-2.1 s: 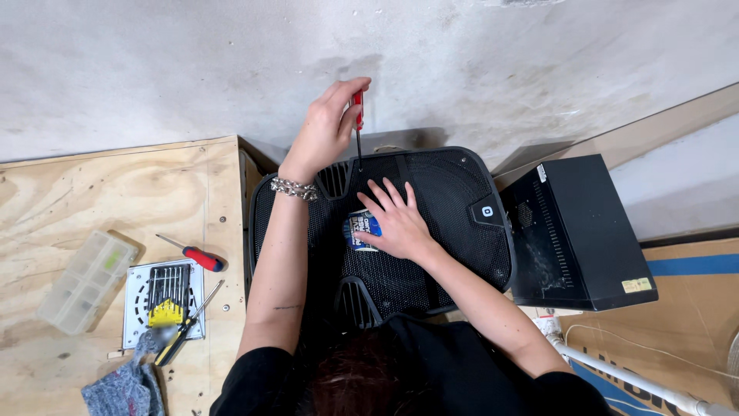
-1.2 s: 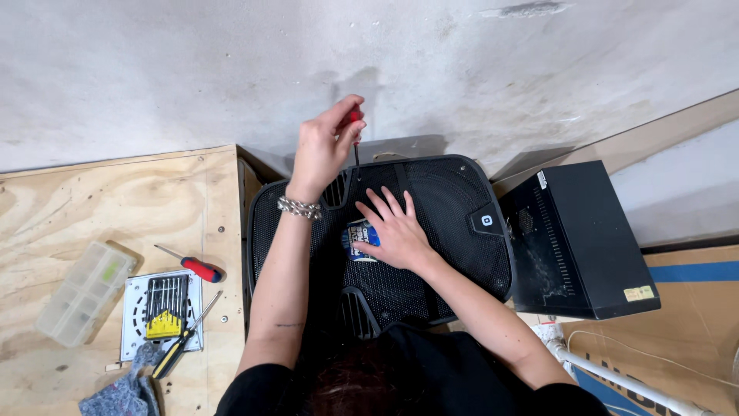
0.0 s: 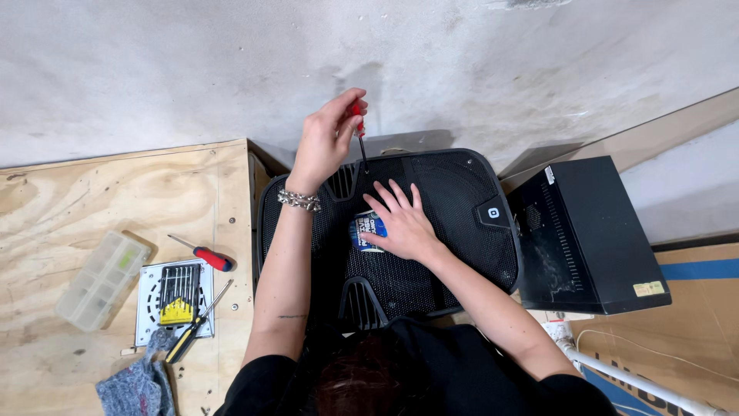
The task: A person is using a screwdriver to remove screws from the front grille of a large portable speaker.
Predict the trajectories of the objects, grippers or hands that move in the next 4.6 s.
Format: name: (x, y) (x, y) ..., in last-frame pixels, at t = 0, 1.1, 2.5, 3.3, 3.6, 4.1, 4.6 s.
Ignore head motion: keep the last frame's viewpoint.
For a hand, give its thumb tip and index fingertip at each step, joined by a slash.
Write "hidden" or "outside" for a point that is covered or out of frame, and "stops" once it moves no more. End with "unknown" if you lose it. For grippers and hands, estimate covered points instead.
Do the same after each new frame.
long screwdriver with translucent red handle: (359, 129) (368, 116) (359, 128) (371, 127) (355, 124) (370, 127) (367, 124)
left hand: (358, 117)/(361, 91) (372, 115)/(374, 94) (356, 104)/(365, 84) (370, 124)/(395, 104) (360, 102)/(359, 84) (377, 115)/(380, 93) (368, 122)/(384, 92)

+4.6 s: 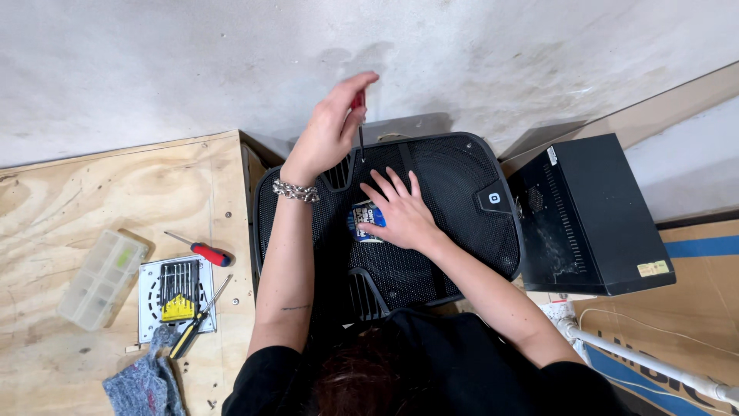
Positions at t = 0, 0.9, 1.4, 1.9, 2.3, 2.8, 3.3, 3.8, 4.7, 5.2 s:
long screwdriver with translucent red handle: (359, 111) (360, 108) (356, 111) (362, 111) (354, 108) (352, 110) (348, 112) (358, 113) (346, 113) (340, 116)
left hand: (360, 109)/(375, 77) (375, 99)/(366, 73) (354, 103)/(369, 70) (358, 100)/(367, 65) (362, 90)/(359, 63) (362, 92)/(349, 69) (364, 96)/(350, 66) (377, 106)/(368, 73) (345, 102)/(351, 73) (355, 104)/(332, 79)

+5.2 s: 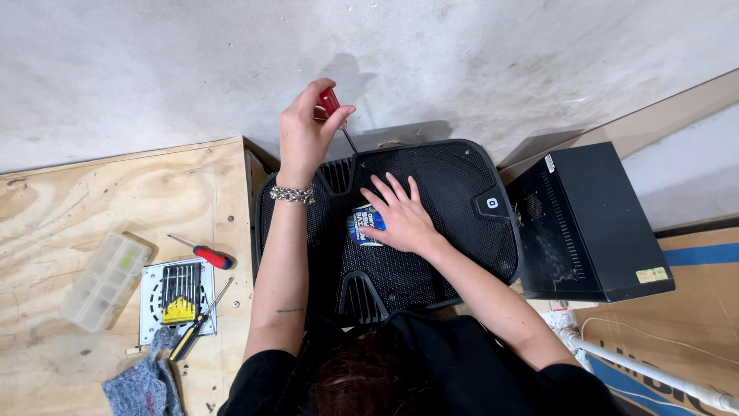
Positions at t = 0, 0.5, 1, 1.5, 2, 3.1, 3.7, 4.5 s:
long screwdriver with translucent red handle: (339, 120) (334, 122) (321, 125) (282, 155) (158, 276) outside outside outside
small metal screw: (360, 161) (362, 160) (360, 156) (338, 164) (231, 238) (201, 381) (214, 369) (206, 373)
left hand: (354, 108)/(332, 85) (335, 102)/(328, 98) (315, 101)/(311, 101) (257, 138)/(253, 135) (103, 296)/(101, 291) outside outside outside

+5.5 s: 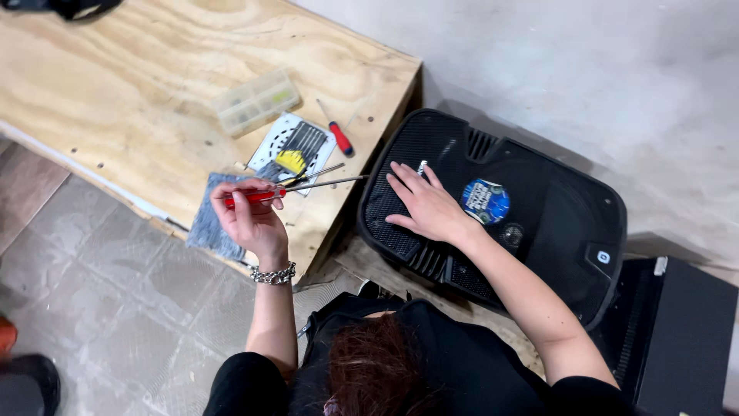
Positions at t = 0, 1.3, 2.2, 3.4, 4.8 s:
long screwdriver with translucent red handle: (290, 191) (670, 162) (676, 160) (676, 156) (689, 158)
left hand: (229, 194)/(231, 190) (676, 151)/(678, 149) (688, 145)/(688, 145) (694, 138)/(697, 134) (688, 165)/(717, 148)
right hand: (387, 221)/(388, 178) (538, 233)/(575, 214) (540, 233)/(578, 214) (540, 232)/(577, 214) (545, 230)/(583, 212)

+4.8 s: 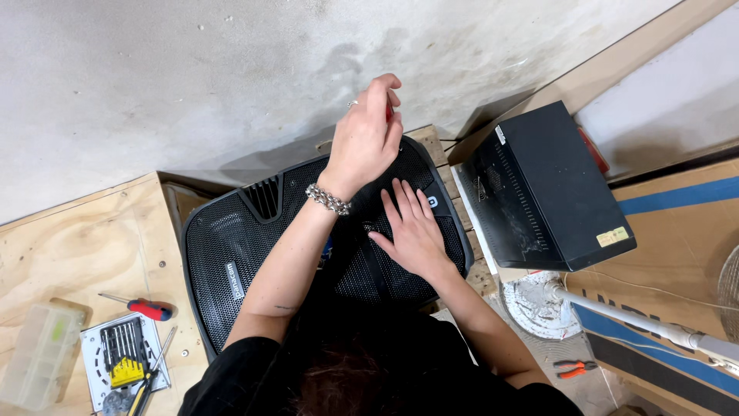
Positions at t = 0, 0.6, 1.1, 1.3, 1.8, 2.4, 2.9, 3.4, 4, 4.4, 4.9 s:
long screwdriver with translucent red handle: (389, 112) (406, 99) (407, 108) (405, 99) (416, 108) (402, 113) (406, 106) (405, 106) (410, 113) (414, 116) (421, 104)
small metal screw: hidden (401, 150) (401, 151) (400, 153) (399, 154) (397, 155) (396, 160) (397, 160) (401, 165) stops
left hand: (394, 117)/(398, 88) (416, 101)/(417, 71) (413, 108)/(427, 83) (415, 98)/(413, 77) (424, 110)/(435, 92) (406, 104)/(422, 84) (402, 101)/(425, 69) (417, 103)/(416, 71) (414, 110)/(424, 79) (413, 114)/(431, 84) (424, 101)/(440, 70)

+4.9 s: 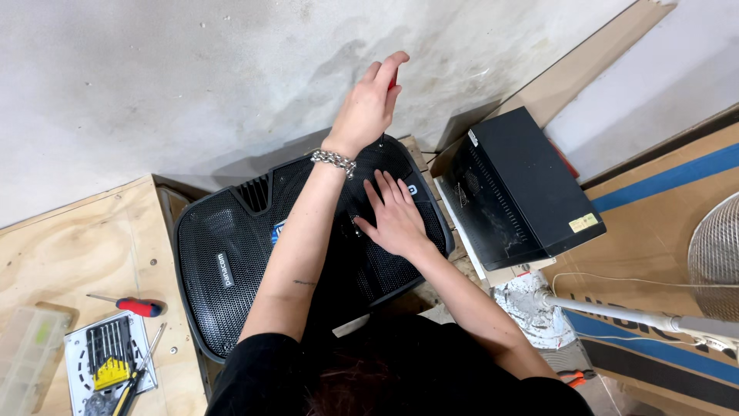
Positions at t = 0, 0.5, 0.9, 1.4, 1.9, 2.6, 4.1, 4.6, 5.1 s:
long screwdriver with translucent red handle: (393, 90) (387, 94) (384, 94) (384, 98) (402, 94) (386, 87) (377, 94) stops
left hand: (395, 87)/(406, 59) (395, 85)/(403, 57) (393, 83)/(395, 56) (387, 85)/(399, 63) (402, 93)/(421, 70) (388, 83)/(398, 59) (380, 72)/(387, 51) (373, 74)/(387, 50) (382, 69)/(394, 54)

